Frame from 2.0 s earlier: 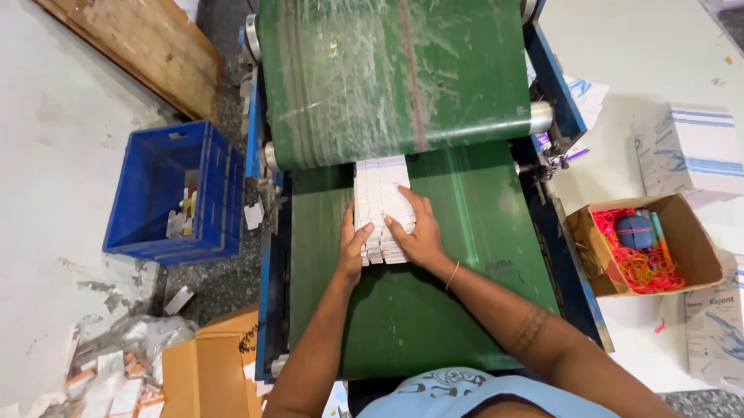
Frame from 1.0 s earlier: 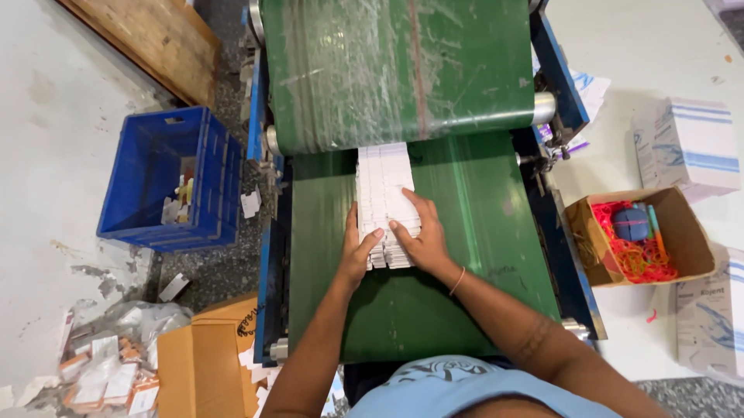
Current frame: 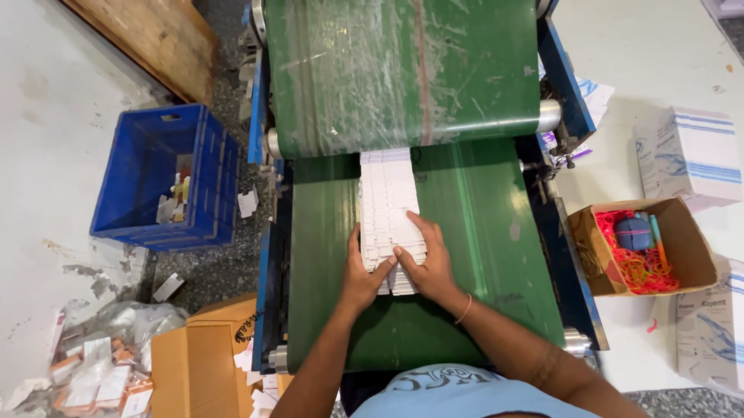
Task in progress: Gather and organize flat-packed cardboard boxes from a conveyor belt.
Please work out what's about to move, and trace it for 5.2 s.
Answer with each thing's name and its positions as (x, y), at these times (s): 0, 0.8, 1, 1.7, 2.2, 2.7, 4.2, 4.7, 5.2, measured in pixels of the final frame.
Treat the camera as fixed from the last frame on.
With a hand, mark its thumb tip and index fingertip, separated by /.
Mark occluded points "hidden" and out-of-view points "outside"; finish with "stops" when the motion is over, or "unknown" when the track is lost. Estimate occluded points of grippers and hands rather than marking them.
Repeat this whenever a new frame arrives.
stack of white and blue flat cartons: (389, 221) (385, 203) (386, 201) (390, 205) (390, 213) (390, 213) (396, 254) (440, 182) (448, 180)
left hand: (393, 256)/(361, 223) (378, 202)/(366, 181) (380, 203)/(362, 179) (386, 219)/(365, 188) (386, 231)/(361, 199) (387, 237)/(361, 204) (371, 293)/(361, 247) (431, 266)/(426, 188) (448, 251)/(440, 171)
right hand: (397, 249)/(411, 214) (387, 222)/(397, 181) (389, 221)/(397, 180) (396, 231)/(404, 191) (395, 242)/(402, 202) (397, 249)/(405, 206) (403, 282)/(418, 232) (453, 251)/(457, 181) (450, 242)/(450, 188)

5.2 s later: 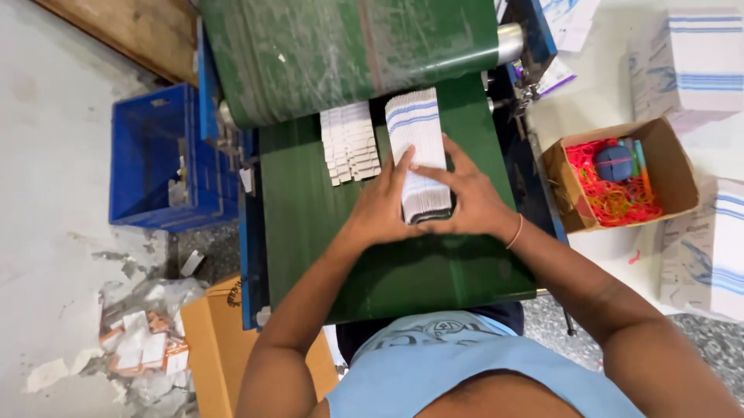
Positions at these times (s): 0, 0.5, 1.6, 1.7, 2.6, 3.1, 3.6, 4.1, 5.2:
stack of white and blue flat cartons: (418, 154) (425, 154) (429, 158) (430, 158) (442, 169) (441, 175) (437, 178) (430, 151) (432, 164)
small batch of white flat cartons: (350, 143) (350, 143) (350, 143) (350, 143) (350, 143) (350, 143) (350, 143) (350, 143) (301, 208)
left hand: (429, 230)/(408, 146) (437, 227)/(402, 141) (439, 232)/(407, 158) (442, 232)/(411, 160) (445, 241)/(421, 175) (443, 245)/(420, 181) (443, 247)/(421, 186) (410, 263)/(399, 235) (293, 238)/(295, 229)
right hand: (426, 223)/(419, 165) (426, 200)/(425, 130) (421, 182)/(465, 115) (421, 180)/(466, 109) (432, 193)/(476, 127) (432, 200)/(477, 134) (431, 203)/(472, 138) (421, 168)/(463, 104) (424, 184)/(464, 120)

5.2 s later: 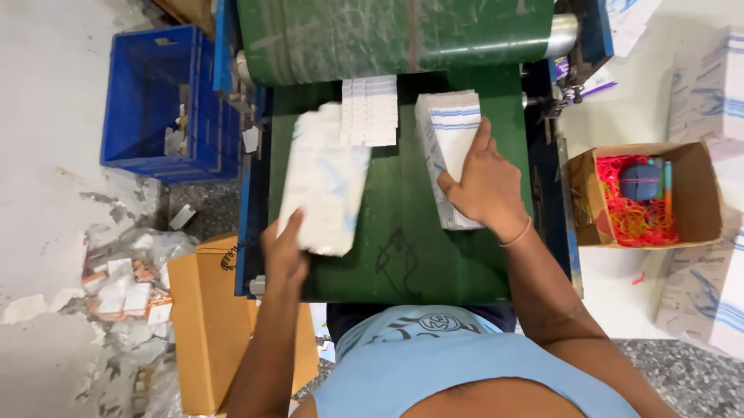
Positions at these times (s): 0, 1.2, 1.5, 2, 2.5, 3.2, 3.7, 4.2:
stack of white and blue flat cartons: (453, 158) (458, 140) (456, 147) (460, 148) (459, 148) (470, 150) (490, 233) (713, 283)
small batch of white flat cartons: (325, 180) (424, 140) (431, 145) hidden hidden hidden hidden hidden
left hand: (300, 212)/(302, 204) (446, 210)/(424, 133) (440, 220)/(441, 132) (452, 220)/(440, 130) (452, 230)/(428, 122) (464, 193)/(425, 137) (487, 261)/(484, 229) (628, 215)/(622, 213)
right hand: (442, 177)/(492, 118) (455, 215)/(470, 156) (454, 224)/(465, 158) (455, 223)/(465, 156) (463, 202)/(484, 116) (473, 165)/(511, 117) (507, 267)/(507, 216) (708, 321)/(695, 272)

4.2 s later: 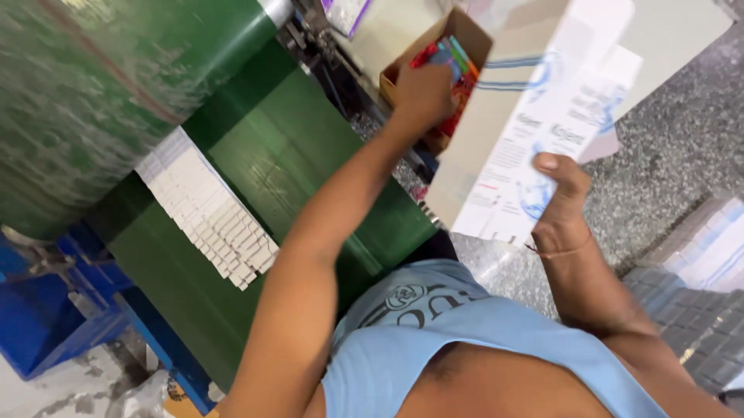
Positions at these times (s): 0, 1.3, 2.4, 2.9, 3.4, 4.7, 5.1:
stack of white and blue flat cartons: (529, 122) (408, 163) (344, 195) (312, 174) (291, 122) (377, 147) (704, 107)
red rubber band: hidden hidden (153, 221) (209, 199) (213, 114) hidden hidden
left hand: (457, 88)/(452, 90) (363, 190)/(365, 193) (164, 306)/(135, 209) (237, 268)/(209, 254) (253, 267)/(210, 247) (396, 210)/(377, 164) (495, 238)/(499, 199)
right hand: (540, 164)/(516, 118) (435, 180)/(393, 163) (352, 267)/(297, 197) (296, 239)/(266, 205) (272, 163)/(244, 138) (417, 236)/(420, 148) (706, 117)/outside

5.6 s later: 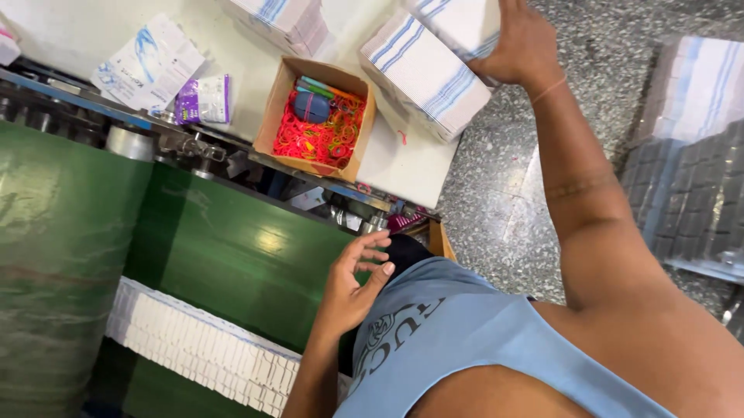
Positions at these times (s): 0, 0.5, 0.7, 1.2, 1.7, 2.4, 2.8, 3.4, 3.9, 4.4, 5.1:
stack of white and blue flat cartons: (463, 23) (482, 41) (482, 41) (482, 41) (482, 41) (482, 41) (482, 41) (482, 41) (482, 41) hidden hidden
stack of white and blue flat cartons: (203, 346) (203, 346) (203, 346) (203, 346) (207, 343) (211, 346) (198, 348) (205, 341) (212, 338) (223, 352) (261, 367)
left hand: (393, 265)/(386, 232) (331, 285)/(317, 260) (287, 318)/(269, 300) outside outside outside outside outside outside outside outside
right hand: (468, 64)/(496, 10) (425, 142)/(449, 69) (418, 127)/(403, 82) (317, 231)/(315, 211) outside outside outside outside outside outside outside

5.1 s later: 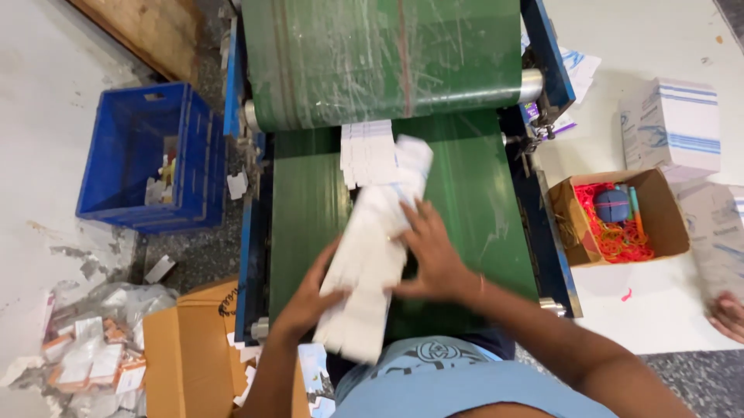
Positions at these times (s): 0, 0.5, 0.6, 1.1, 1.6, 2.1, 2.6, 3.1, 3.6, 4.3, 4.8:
stack of white and blue flat cartons: (374, 253) (439, 182) (441, 186) (444, 170) (445, 179) (440, 185) (440, 185) (435, 177) (436, 183) (445, 179) (444, 177)
small batch of white flat cartons: (367, 151) (367, 151) (367, 151) (367, 151) (367, 151) (367, 151) (367, 151) (367, 151) (357, 177) (319, 214) (420, 179)
left hand: (349, 294)/(339, 241) (424, 288)/(429, 196) (431, 280)/(431, 198) (448, 236)/(438, 166) (441, 247)/(437, 172) (454, 255)/(431, 188) (453, 257)/(419, 183) (399, 264)/(385, 237) (338, 228)/(344, 223) (281, 253)/(273, 239) (424, 254)/(421, 211)
right hand: (387, 289)/(395, 237) (447, 258)/(459, 180) (449, 256)/(455, 186) (440, 245)/(447, 182) (437, 241)/(445, 179) (426, 205)/(472, 135) (429, 201)/(466, 141) (427, 192)/(463, 129) (427, 201)/(460, 139) (432, 197)/(471, 134) (438, 200)/(463, 153)

